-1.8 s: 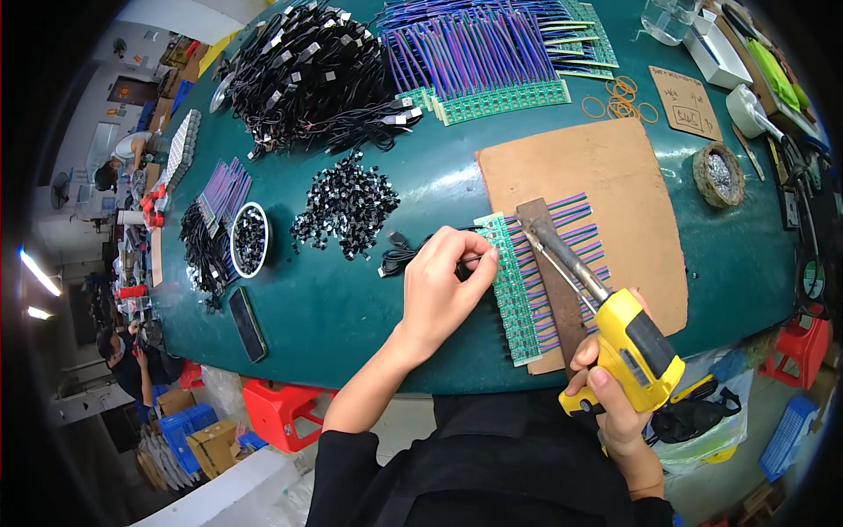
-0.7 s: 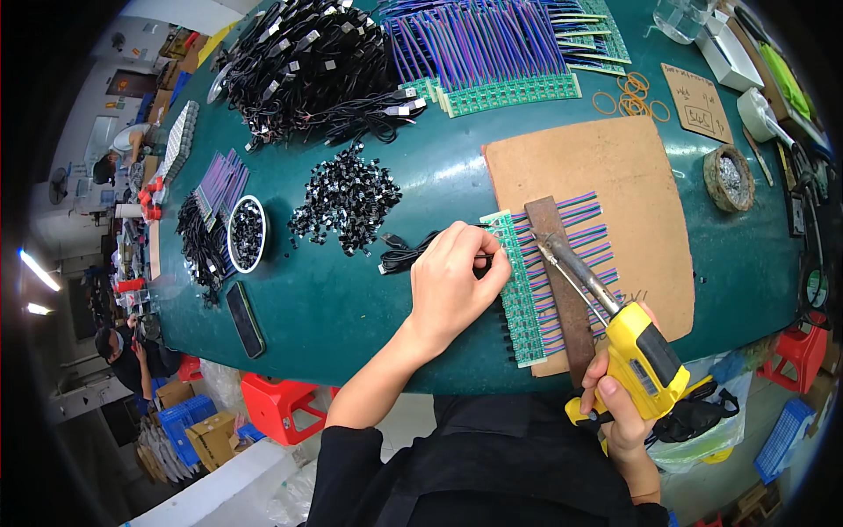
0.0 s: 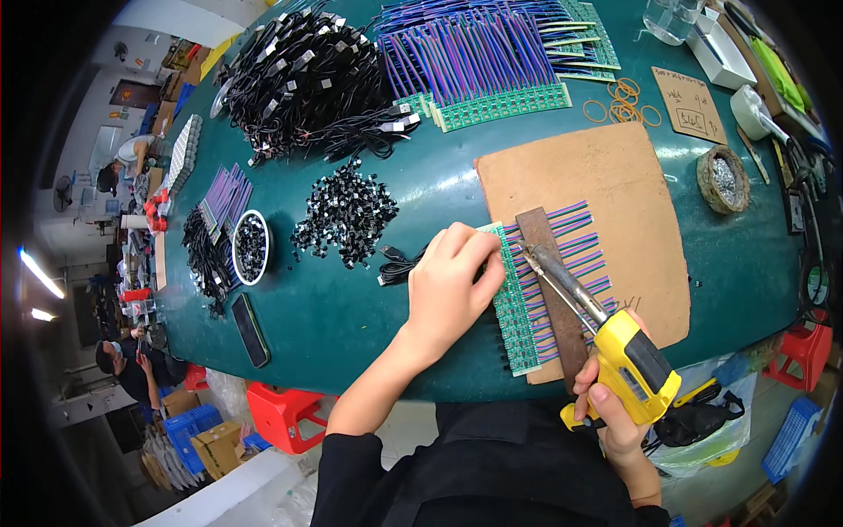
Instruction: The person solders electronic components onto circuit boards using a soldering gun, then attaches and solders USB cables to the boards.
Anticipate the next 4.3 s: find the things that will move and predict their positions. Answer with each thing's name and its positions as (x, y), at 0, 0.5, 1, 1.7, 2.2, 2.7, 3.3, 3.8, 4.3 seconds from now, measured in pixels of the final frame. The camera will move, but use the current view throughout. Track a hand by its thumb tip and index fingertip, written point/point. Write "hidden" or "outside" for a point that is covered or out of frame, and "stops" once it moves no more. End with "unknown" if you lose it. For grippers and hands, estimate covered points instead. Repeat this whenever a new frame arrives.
yellow soldering gun: (620, 350) (616, 351) (603, 350) (600, 347) (624, 344) (653, 335) (657, 330) (654, 340) (652, 343)
black USB cable: (479, 273) (479, 264) (457, 271) (463, 267) (465, 265) (427, 281) stops
black USB cable: hidden hidden hidden hidden hidden hidden (324, 101) (371, 129) (363, 107)
left hand: (492, 251)/(489, 248) (488, 248)/(487, 244) (476, 265)/(488, 253) (475, 270)/(488, 259) (480, 268)/(490, 258) (434, 199)/(428, 193) (302, 96)/(315, 87) (336, 86)/(339, 78) (321, 78)/(326, 69)
right hand: (594, 385)/(626, 310) (589, 386)/(622, 311) (578, 385)/(607, 313) (575, 385)/(601, 314) (596, 379)/(627, 307) (637, 368)/(657, 297) (642, 366)/(662, 298) (639, 377)/(655, 308) (635, 376)/(651, 308)

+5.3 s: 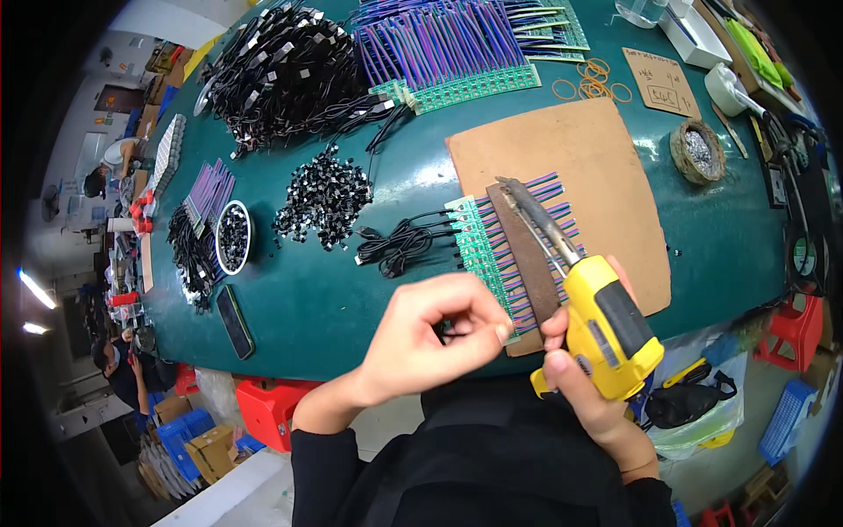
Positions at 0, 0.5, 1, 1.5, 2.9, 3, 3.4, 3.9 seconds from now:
yellow soldering gun: (595, 304) (569, 326) (594, 334) (584, 333) (609, 328) (604, 327) (588, 325) (588, 326)
black USB cable: (448, 329) (471, 366) (444, 255) (450, 251) hidden hidden hidden hidden
left hand: (499, 330)/(497, 328) (514, 375)/(517, 363) (467, 247)/(461, 242) (468, 247)/(459, 246) (464, 240)/(466, 232) (461, 252)/(466, 238) (452, 249)/(464, 239) (450, 246)/(466, 235)
right hand: (549, 356)/(601, 259) (535, 365)/(573, 291) (569, 372)/(599, 293) (560, 370)/(583, 299) (580, 367)/(613, 287) (577, 365)/(609, 285) (562, 363)/(588, 287) (563, 365)/(588, 292)

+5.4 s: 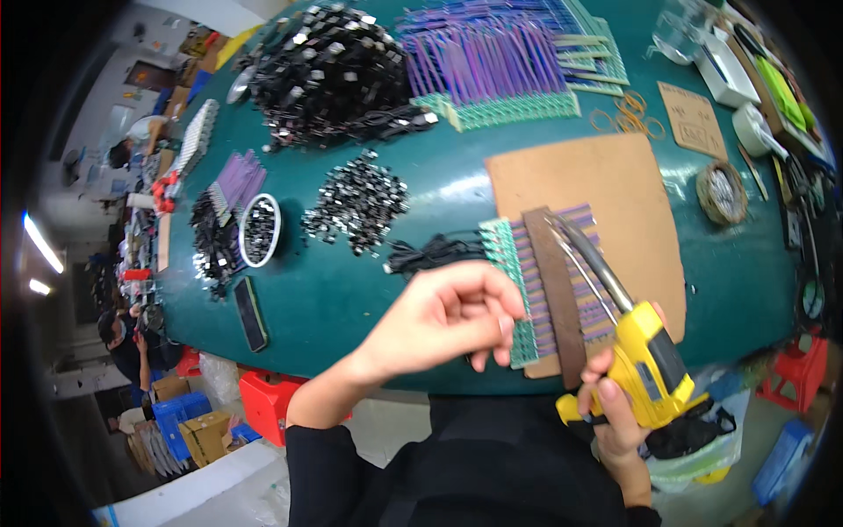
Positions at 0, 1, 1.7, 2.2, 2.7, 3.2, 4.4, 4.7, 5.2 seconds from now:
yellow soldering gun: (639, 345) (624, 358) (612, 362) (621, 366) (606, 369) (642, 360) (614, 333) (601, 355) (590, 360)
black USB cable: (474, 332) (485, 280) (485, 282) (468, 326) (456, 323) (455, 329) (466, 300) stops
left hand: (509, 324)/(518, 313) (502, 271)/(498, 264) (499, 271)/(495, 264) (496, 276)/(501, 265) (485, 281)/(504, 274) (489, 287)/(506, 277) (529, 359)/(539, 342) (538, 396)/(543, 382) (541, 381)/(540, 373)
right hand: (606, 378)/(648, 307) (592, 390)/(630, 321) (582, 394)/(615, 328) (591, 397)/(625, 328) (579, 401)/(605, 336) (615, 391)/(646, 326) (576, 374)/(622, 293) (564, 390)/(608, 317) (551, 385)/(603, 328)

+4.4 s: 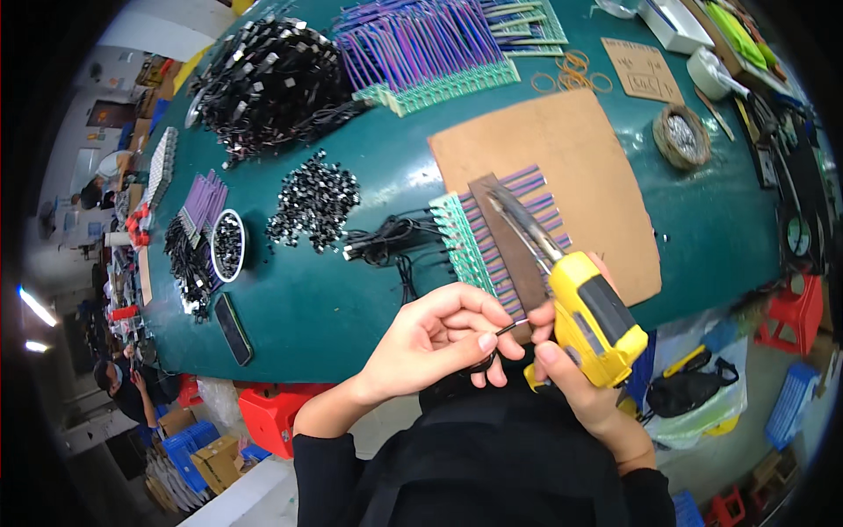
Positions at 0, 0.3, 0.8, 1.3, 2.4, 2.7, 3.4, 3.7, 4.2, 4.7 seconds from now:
yellow soldering gun: (581, 299) (570, 324) (558, 330) (567, 326) (582, 346) (591, 345) (585, 347) (582, 349) (582, 348) (600, 347)
black USB cable: (485, 358) (487, 374) (477, 367) (462, 356) (452, 272) (452, 271) (413, 311) (409, 308) stops
left hand: (492, 337)/(501, 318) (510, 373)/(513, 358) (512, 358)/(509, 349) (501, 346)/(494, 343) (464, 262)/(458, 257) (463, 262)/(456, 258) (458, 274)/(468, 263) (458, 271)/(468, 261) stops
right hand: (545, 346)/(585, 257) (536, 364)/(573, 284) (522, 361)/(567, 295) (532, 360)/(575, 289) (556, 381)/(581, 308) (563, 380)/(592, 305) (560, 383)/(581, 312) (560, 386)/(578, 316) (559, 384)/(578, 312) (571, 382)/(600, 307)

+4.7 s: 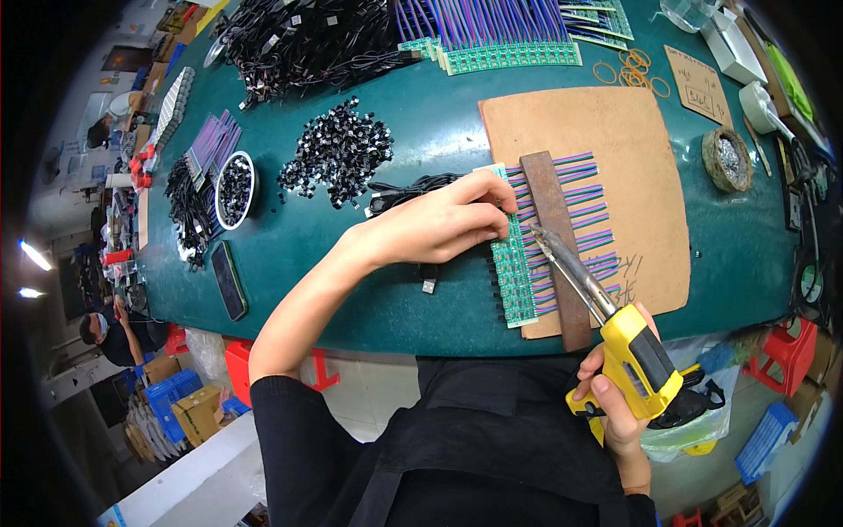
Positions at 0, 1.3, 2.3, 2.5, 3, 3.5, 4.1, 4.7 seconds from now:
yellow soldering gun: (626, 345) (665, 334) (595, 339) (595, 331) (623, 355) (614, 353) (637, 349) (611, 345)
black USB cable: (431, 271) (413, 237) stops
black USB cable: hidden (413, 174) (502, 357) (503, 352) (480, 260) (480, 259) (482, 258) (488, 245)
left hand: (490, 238)/(500, 234) (408, 103)/(405, 107) (534, 365)/(539, 351) (529, 336)/(533, 331) (493, 249)/(492, 246) (493, 249)/(489, 247) (494, 248)/(490, 246) (496, 245)/(494, 241)
right hand: (593, 377)/(630, 305) (635, 363)/(673, 296) (554, 360)/(612, 300) (553, 362)/(611, 299) (596, 387)/(626, 316) (587, 387)/(614, 318) (609, 380)/(641, 309) (584, 378)/(610, 308)

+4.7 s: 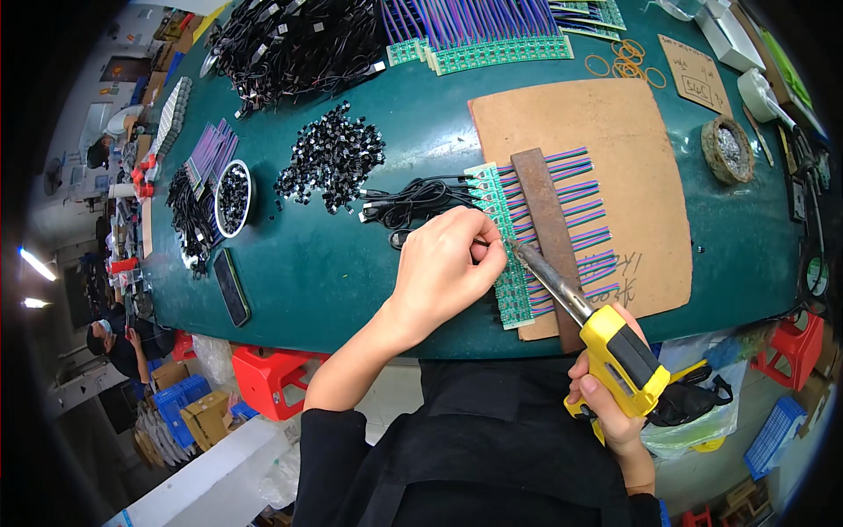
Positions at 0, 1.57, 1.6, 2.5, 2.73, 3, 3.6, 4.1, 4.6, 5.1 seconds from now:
yellow soldering gun: (610, 345) (670, 332) (671, 330) (610, 341) (611, 344) (629, 354) (614, 355) (618, 352) (617, 353) (620, 362)
black USB cable: (479, 246) (425, 267) (425, 267) (425, 267) (425, 267) hidden hidden hidden hidden hidden
black USB cable: hidden (339, 82) (349, 92) (506, 368) (461, 303) (390, 263) (393, 257) stops
left hand: (490, 245)/(487, 241) (341, 72)/(338, 59) (348, 74)/(347, 59) (548, 381)/(548, 366) (507, 298)/(503, 291) (484, 257)/(492, 245) (488, 259)/(494, 251) stops
right hand: (582, 380)/(609, 308) (641, 363)/(667, 294) (643, 360)/(667, 293) (567, 371)/(624, 297) (573, 375)/(623, 301) (600, 389)/(634, 311) (587, 390)/(617, 316) (590, 388)/(620, 315) (587, 389)/(617, 316) (592, 398)/(623, 324)

